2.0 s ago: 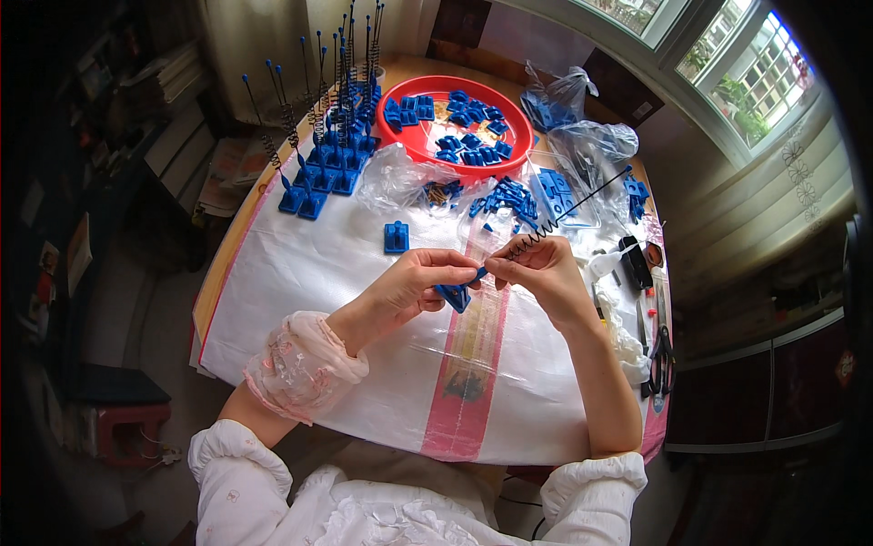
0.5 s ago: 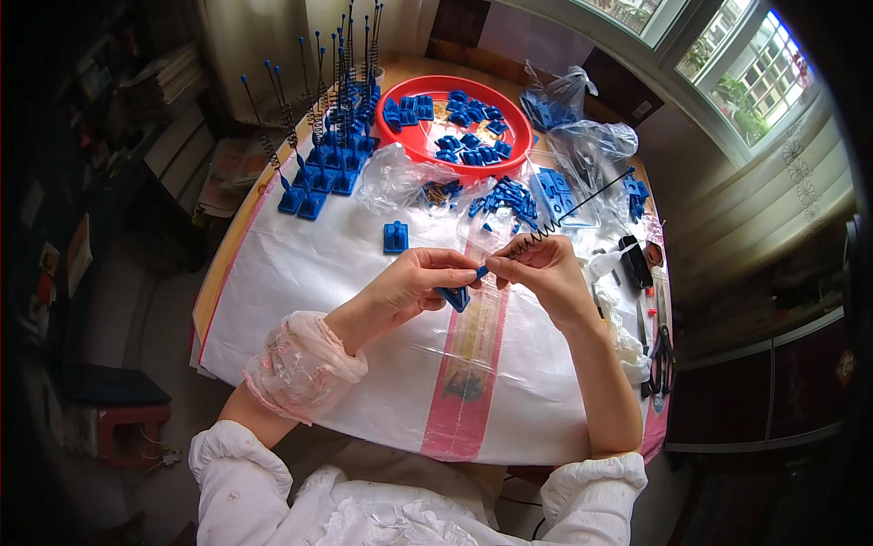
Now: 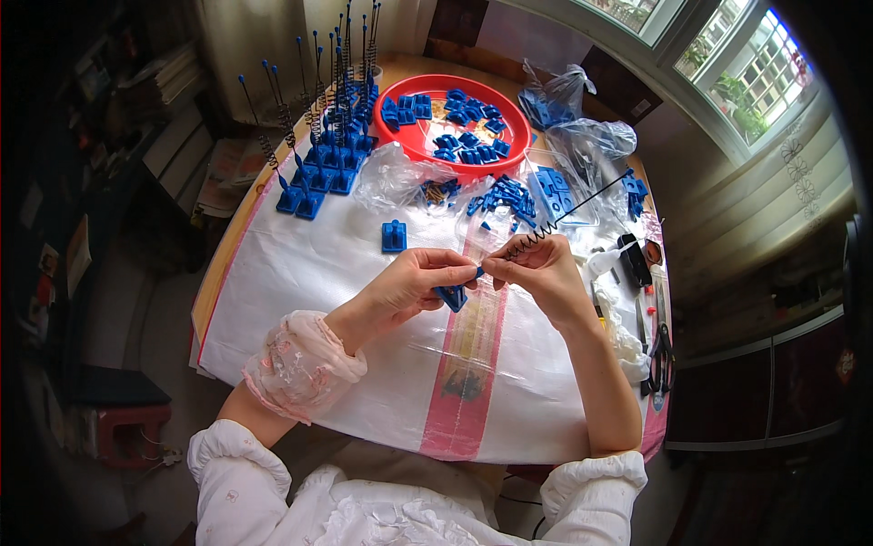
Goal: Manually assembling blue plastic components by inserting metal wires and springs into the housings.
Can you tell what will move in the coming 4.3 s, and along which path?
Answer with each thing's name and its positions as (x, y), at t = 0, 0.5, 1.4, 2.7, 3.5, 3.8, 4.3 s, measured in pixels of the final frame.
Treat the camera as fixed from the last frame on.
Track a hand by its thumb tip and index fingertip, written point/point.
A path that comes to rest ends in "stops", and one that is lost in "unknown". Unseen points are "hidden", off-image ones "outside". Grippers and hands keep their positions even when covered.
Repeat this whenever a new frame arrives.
blue plastic base with black spring antenna: (480, 272) (480, 271) (479, 272) (476, 272) (478, 256) stops
left hand: (469, 270)/(474, 268) (469, 271)/(473, 268) (470, 269)/(475, 269) (456, 253)/(466, 256) (466, 265)/(462, 254) (455, 246)/(452, 239) (464, 252)/(468, 243)

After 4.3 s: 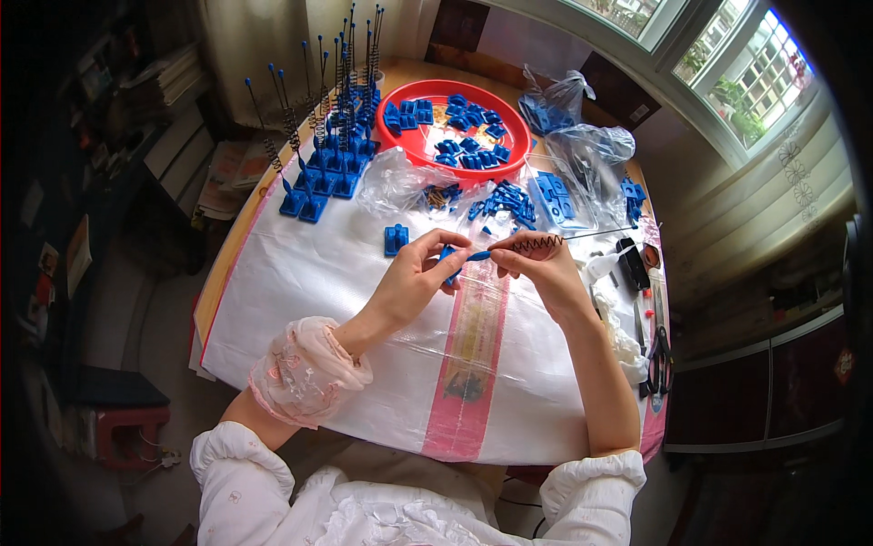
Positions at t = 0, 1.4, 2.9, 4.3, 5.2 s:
blue plastic base with black spring antenna: (479, 255) (494, 246) (337, 197) stops
left hand: (467, 256)/(470, 246) (480, 286)/(476, 234) (490, 349)/(501, 351) (492, 343)/(506, 340) (474, 294)/(488, 296)
right hand: (495, 255)/(492, 250) (510, 239)/(507, 238) (335, 185)/(338, 190) (525, 215)/(517, 212) (628, 212)/(624, 210)

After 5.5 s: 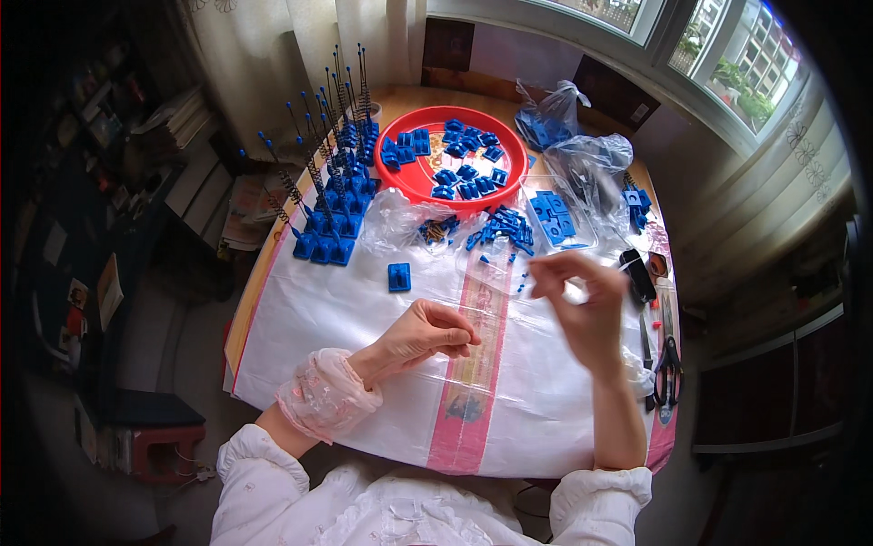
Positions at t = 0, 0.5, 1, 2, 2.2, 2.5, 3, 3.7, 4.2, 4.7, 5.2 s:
blue plastic base with black spring antenna: (337, 236) (337, 236) (337, 236) (333, 234) (346, 247) (446, 323) (478, 318) (466, 298) (459, 292) (460, 293) (453, 294)
left hand: (465, 328)/(471, 329) (473, 347)/(485, 342) (323, 262)/(326, 254) (333, 213)/(329, 213) (346, 221)/(347, 223) (453, 286)/(466, 286) (482, 294)/(485, 260) (454, 310)/(470, 314) (445, 301)/(464, 309) (445, 305)/(464, 312) (440, 298)/(459, 311)
right hand: (534, 275)/(533, 268) (481, 318)/(481, 313) (534, 279)/(552, 312) (490, 312)/(521, 324) (483, 299)/(494, 308) (468, 315)/(455, 300) (485, 296)/(477, 295) (480, 284)/(472, 281) (469, 298)/(465, 295) (467, 299)/(465, 300) (465, 309)/(466, 305)

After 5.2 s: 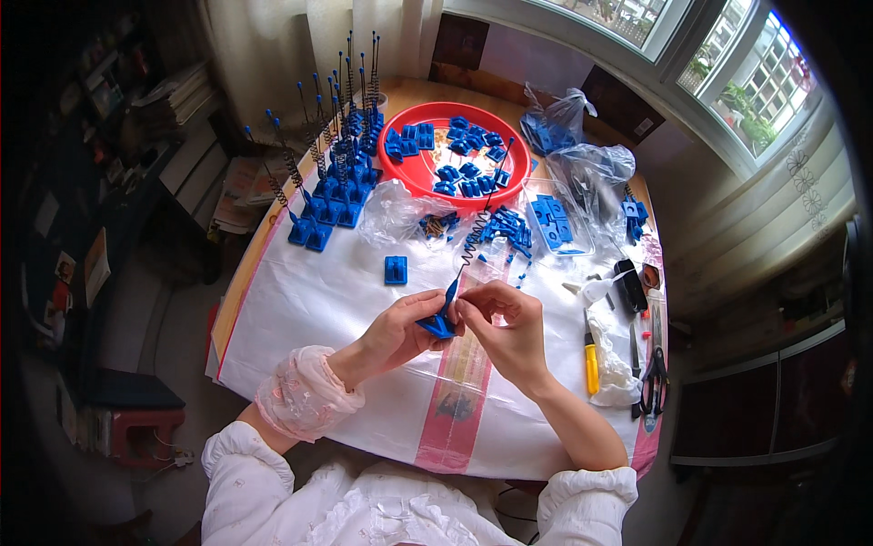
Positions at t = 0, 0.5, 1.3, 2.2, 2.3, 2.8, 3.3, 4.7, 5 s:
blue plastic base with black spring antenna: (452, 291) (449, 295) (450, 313) (455, 306) (455, 306) (457, 306) (456, 305) (462, 299) (463, 299)
left hand: (438, 294)/(456, 309) (435, 294)/(447, 317) (442, 303)/(449, 328) (440, 303)/(448, 327) (440, 302)/(449, 327) (442, 302)/(453, 325) (441, 303)/(454, 323) (447, 307)/(461, 322) (451, 310)/(462, 324)
right hand: (462, 306)/(464, 303) (472, 318)/(477, 320) (464, 332)/(470, 330) (467, 335)/(473, 335) (467, 330)/(472, 333) (465, 336)/(471, 334) (465, 334)/(470, 334) (460, 308)/(455, 299) (461, 309)/(455, 301)

